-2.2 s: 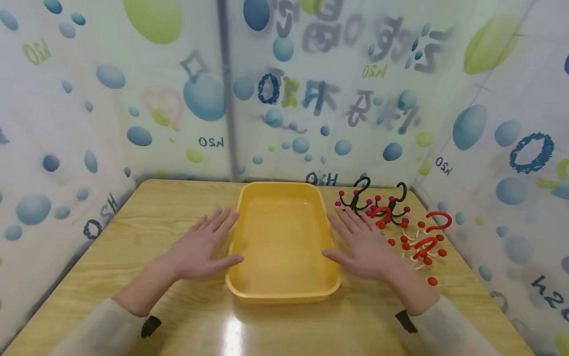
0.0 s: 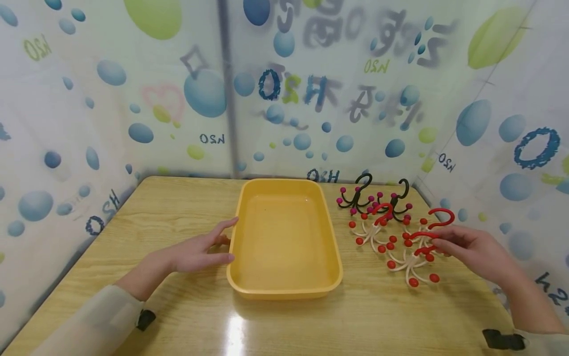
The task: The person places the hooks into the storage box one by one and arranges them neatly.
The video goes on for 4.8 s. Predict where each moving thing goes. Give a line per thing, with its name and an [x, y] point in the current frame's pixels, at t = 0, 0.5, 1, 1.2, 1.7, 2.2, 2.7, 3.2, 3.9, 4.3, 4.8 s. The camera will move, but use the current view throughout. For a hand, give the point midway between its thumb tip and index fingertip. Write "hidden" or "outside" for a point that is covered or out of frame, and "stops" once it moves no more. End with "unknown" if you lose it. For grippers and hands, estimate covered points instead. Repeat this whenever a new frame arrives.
white multi-prong hanger with red hook: [413, 260] [412, 256] [382, 243] [360, 232] [301, 211] [274, 211] [265, 202] stops
right hand: [426, 240] [425, 235] [396, 220] [371, 208] [306, 187] [273, 188] [267, 183] [271, 184] [271, 183] [299, 182] [360, 196]

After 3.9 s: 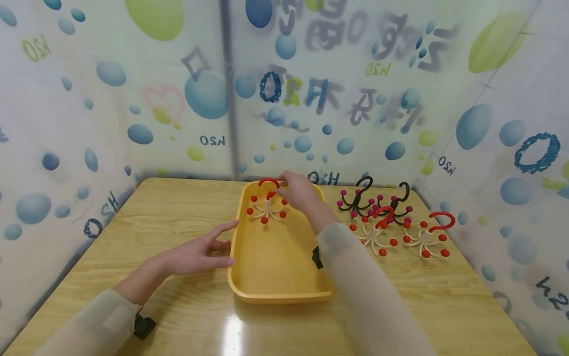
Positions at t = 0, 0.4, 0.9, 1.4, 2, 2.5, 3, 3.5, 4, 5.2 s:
white multi-prong hanger with red hook: [373, 232] [373, 232] [373, 232] [373, 232] [371, 234] [371, 234] [365, 228] [329, 208] [301, 200] [296, 205]
right hand: [272, 186] [301, 185] [361, 198] [384, 210] [386, 212] [384, 216] [378, 206] [342, 183] [307, 176] [303, 184]

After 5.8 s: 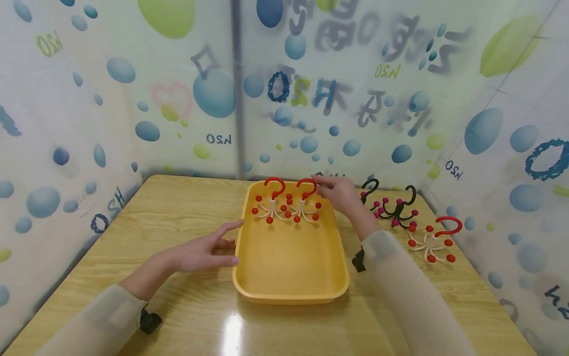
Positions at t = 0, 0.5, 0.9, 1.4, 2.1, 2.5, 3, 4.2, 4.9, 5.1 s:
white multi-prong hanger with red hook: [433, 239] [433, 239] [433, 239] [433, 239] [434, 240] [430, 242] [399, 228] [281, 217] [273, 225] [272, 225]
right hand: [310, 182] [353, 186] [414, 200] [455, 214] [454, 222] [448, 222] [417, 206] [287, 191] [271, 203] [271, 205]

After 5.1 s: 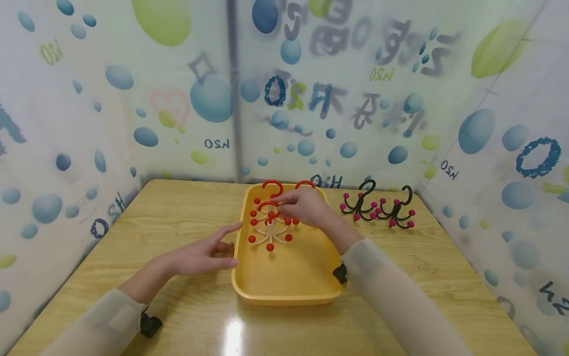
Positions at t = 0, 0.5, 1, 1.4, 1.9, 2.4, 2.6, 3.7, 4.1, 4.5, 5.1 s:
black hanger with pink ball tips: [396, 210] [396, 210] [396, 210] [396, 210] [396, 210] [396, 210] [396, 210] [406, 217] [397, 224] [363, 220] [310, 222]
right hand: [270, 207] [271, 209] [280, 203] [311, 211] [360, 219] [396, 210] [406, 195] [416, 196] [409, 202] [378, 198] [318, 200]

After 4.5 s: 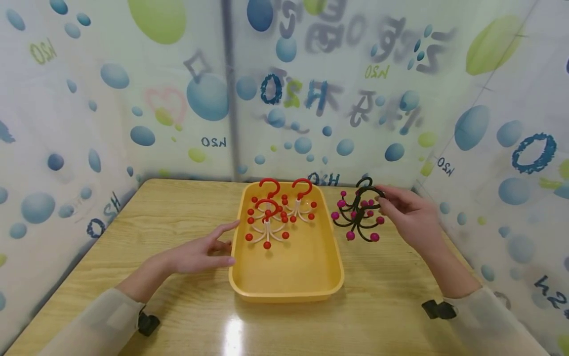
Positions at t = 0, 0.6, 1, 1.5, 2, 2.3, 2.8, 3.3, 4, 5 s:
black hanger with pink ball tips: [358, 217] [306, 219] [300, 223] stops
right hand: [373, 195] [314, 197] [303, 202] [303, 203] [309, 205] [310, 205] [318, 204] [346, 203] [374, 189] [363, 182]

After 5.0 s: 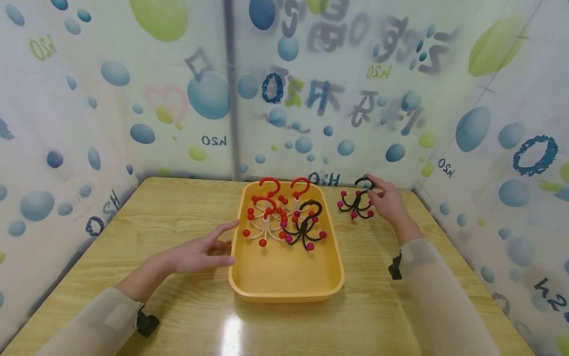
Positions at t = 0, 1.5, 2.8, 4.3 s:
black hanger with pink ball tips: [357, 201] [373, 222] [291, 249] [289, 256]
right hand: [363, 182] [387, 198] [294, 226] [295, 235]

